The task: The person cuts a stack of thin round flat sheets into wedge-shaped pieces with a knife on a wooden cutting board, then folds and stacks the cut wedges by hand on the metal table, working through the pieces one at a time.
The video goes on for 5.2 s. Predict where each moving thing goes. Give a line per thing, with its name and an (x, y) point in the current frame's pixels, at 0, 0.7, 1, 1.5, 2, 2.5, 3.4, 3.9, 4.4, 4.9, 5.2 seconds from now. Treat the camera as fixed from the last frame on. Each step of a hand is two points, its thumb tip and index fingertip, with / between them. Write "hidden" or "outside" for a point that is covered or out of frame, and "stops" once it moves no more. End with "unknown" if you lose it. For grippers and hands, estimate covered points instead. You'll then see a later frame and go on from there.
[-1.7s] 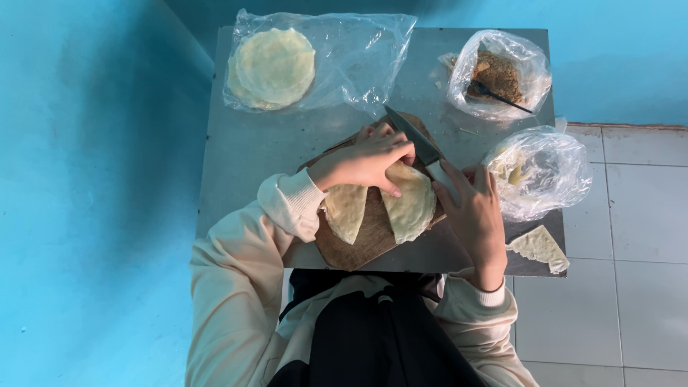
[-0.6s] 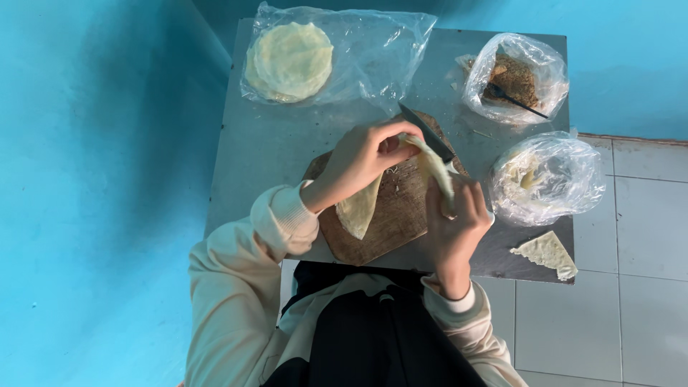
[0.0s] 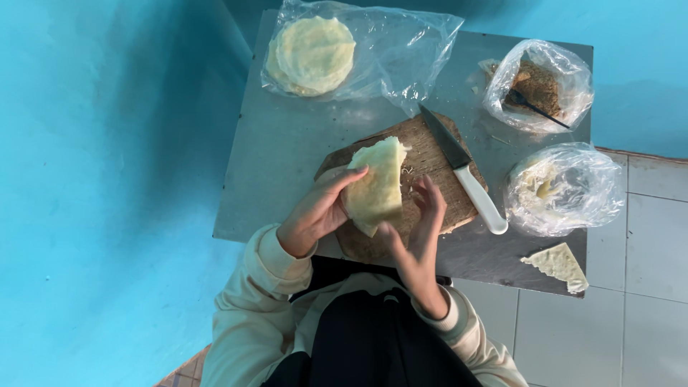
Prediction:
white-handled kitchen knife: (461, 169) (461, 169) (461, 169) (461, 169) (461, 169) (461, 169) (461, 169) (461, 169) (461, 169) (465, 164) (484, 178)
cut stack of thin pale sheets: (376, 185) (373, 187) (373, 187) (373, 190) (375, 187) (371, 197) (379, 186) (398, 166) (404, 167) (407, 163) (408, 163)
left hand: (360, 166)/(381, 167) (390, 159)/(391, 148) (392, 156)/(387, 141) (390, 160)/(384, 144) (374, 190)/(353, 157) (376, 188)/(364, 157) (380, 183)/(369, 166) (401, 157)/(391, 137) (391, 161)/(380, 129) (390, 198)/(397, 177) (384, 200)/(395, 178)
right hand: (373, 230)/(415, 183) (370, 215)/(369, 209) (373, 214)/(374, 212) (370, 221)/(378, 225) (416, 187)/(421, 181) (380, 175)/(374, 132) (393, 170)/(397, 151) (422, 159)/(429, 153) (431, 162)/(453, 151) (465, 185)/(485, 175) (486, 196)/(497, 190)

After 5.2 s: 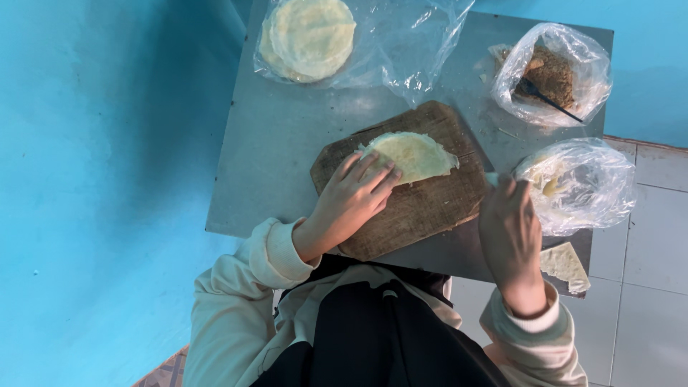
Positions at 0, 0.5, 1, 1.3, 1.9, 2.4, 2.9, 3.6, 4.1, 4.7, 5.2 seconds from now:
white-handled kitchen knife: (489, 174) (411, 186) (406, 181) (405, 181) (404, 182) (404, 179) (398, 172) (398, 172) (396, 176) (394, 152) (395, 167)
left hand: (383, 194)/(396, 172) (351, 144)/(357, 122) (371, 175)/(379, 149) (363, 177)/(372, 156) (389, 186)/(389, 157) (393, 178)/(387, 145) stops
right hand: (490, 192)/(502, 186) (425, 235)/(428, 192) (416, 236)/(418, 186) (418, 238)/(415, 188) (414, 240)/(416, 192) (423, 241)/(415, 190) (415, 230)/(410, 180) (415, 231)/(413, 180) (412, 232)/(410, 181) (409, 209)/(409, 160) (411, 219)/(407, 171)

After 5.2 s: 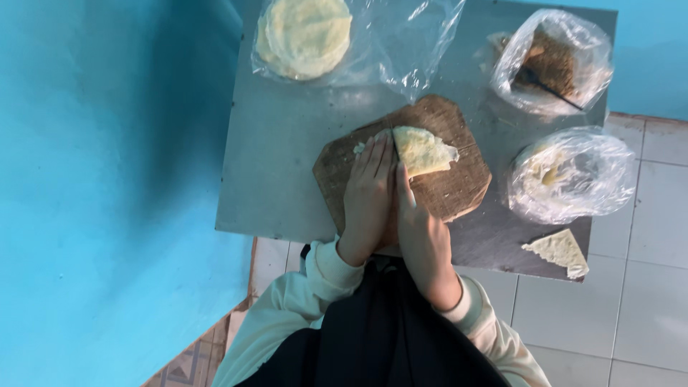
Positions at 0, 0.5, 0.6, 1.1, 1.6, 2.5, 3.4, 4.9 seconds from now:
white-handled kitchen knife: (398, 159) (403, 175) (403, 174) (413, 203) (420, 204) (478, 186) (390, 187) (371, 183)
cut stack of thin pale sheets: hidden hidden hidden hidden hidden (382, 154) (330, 142) (377, 232)
left hand: (393, 173)/(389, 139) (392, 172)/(389, 136) (394, 178)/(389, 140) (394, 165)/(389, 137) (353, 164)/(332, 138) (387, 166)/(377, 132) (331, 144)/(330, 132) (383, 242)/(375, 222)
right hand: (414, 209)/(410, 163) (409, 223)/(415, 175) (409, 223)/(416, 175) (426, 263)/(428, 207) (432, 231)/(439, 202) (465, 202)/(484, 207) (390, 208)/(405, 198) (404, 155)/(419, 122)

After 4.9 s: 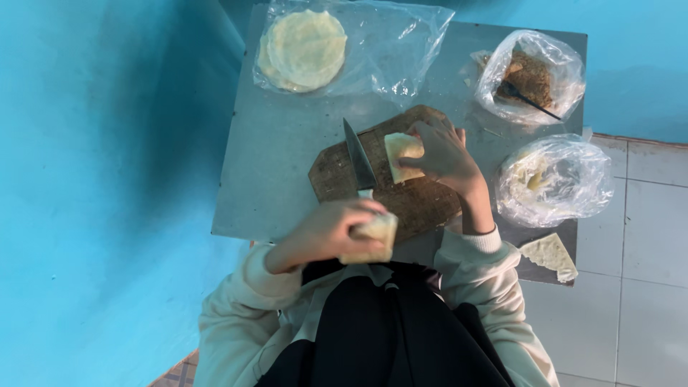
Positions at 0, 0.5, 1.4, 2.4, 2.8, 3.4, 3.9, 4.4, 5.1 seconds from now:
white-handled kitchen knife: (364, 188) (367, 182) (376, 168) (367, 171) (311, 177) (270, 144) stops
wooden cutting board: (389, 178) (389, 178) (389, 178) (379, 185) (326, 187) (282, 163) stops
cut stack of thin pale sheets: (403, 156) (404, 158) (431, 215) (437, 229) (387, 217) (340, 163) (357, 171) (420, 178) (457, 202)
cut stack of thin pale sheets: (371, 238) (359, 238) (347, 218) (324, 184) (274, 198) (233, 184) (296, 173) (303, 159) (303, 159)
left hand: (377, 247)/(369, 228) (365, 245)/(362, 232) (348, 229)/(360, 210) (322, 188)/(325, 178) (272, 205)/(275, 178) (228, 182)/(232, 168) (293, 169)/(288, 168) (325, 160)/(312, 129) (422, 180)/(440, 189)
right hand: (397, 165)/(411, 134) (395, 162)/(408, 133) (422, 216)/(431, 199) (426, 225)/(433, 210) (378, 214)/(389, 197) (329, 163)/(335, 136) (354, 160)/(364, 144) (440, 166)/(426, 153) (465, 217)/(474, 195)

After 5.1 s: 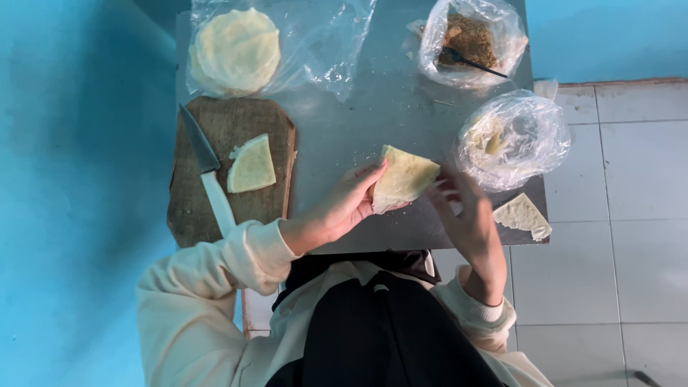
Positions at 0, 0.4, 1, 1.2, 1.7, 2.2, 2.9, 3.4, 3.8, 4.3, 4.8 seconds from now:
cut stack of thin pale sheets: (402, 178) (407, 173) (402, 166) (402, 166) (404, 166) (408, 158) (405, 158) (411, 158) (410, 161) (410, 162) (404, 160)
left hand: (380, 161)/(403, 167) (391, 152)/(411, 165) (394, 152)/(411, 158) (394, 157)/(412, 157) (398, 155)/(417, 161) (391, 149)/(412, 155) (392, 148)/(413, 153) (404, 174)/(416, 153) (406, 180)/(420, 156) (404, 178)/(421, 157) (401, 167)/(398, 132)
right hand: (431, 191)/(437, 166) (428, 168)/(430, 142) (418, 160)/(421, 142) (418, 163)/(423, 142) (418, 163)/(423, 144) (391, 186)/(404, 170) (404, 176)/(408, 166) (420, 173)/(425, 164) (412, 178)/(417, 167) (412, 176)/(418, 168) (444, 161)/(443, 157)

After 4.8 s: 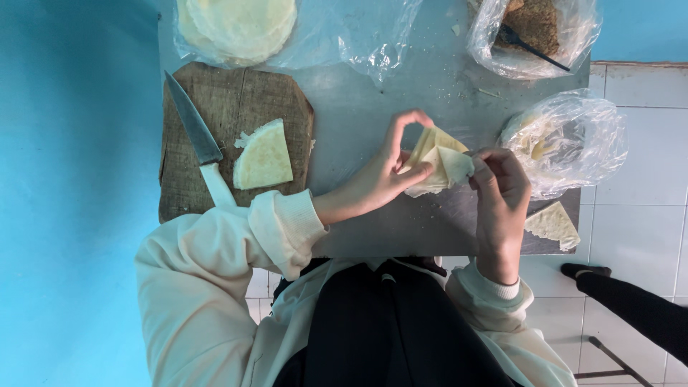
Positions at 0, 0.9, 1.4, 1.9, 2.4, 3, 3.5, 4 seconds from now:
cut stack of thin pale sheets: (433, 159) (437, 158) (428, 161) (429, 173) (438, 174) (445, 157) (445, 150) (443, 148)
single thin wedge-shaped sheet: (454, 164) (490, 153) (507, 160) (453, 162) (451, 166) hidden hidden hidden
left hand: (432, 169)/(430, 127) (428, 168)/(453, 157) (417, 164)/(440, 158) (435, 153)/(441, 179) (423, 152)/(438, 166) (422, 152)/(445, 166) (425, 149)/(445, 165) (432, 157)/(455, 173)
right hand: (478, 163)/(476, 159) (532, 153)/(525, 149) (549, 165)/(548, 164) (464, 175)/(470, 170) (469, 180)/(484, 173) (430, 176)/(442, 170) (431, 171)/(443, 165) (436, 171)/(449, 163)

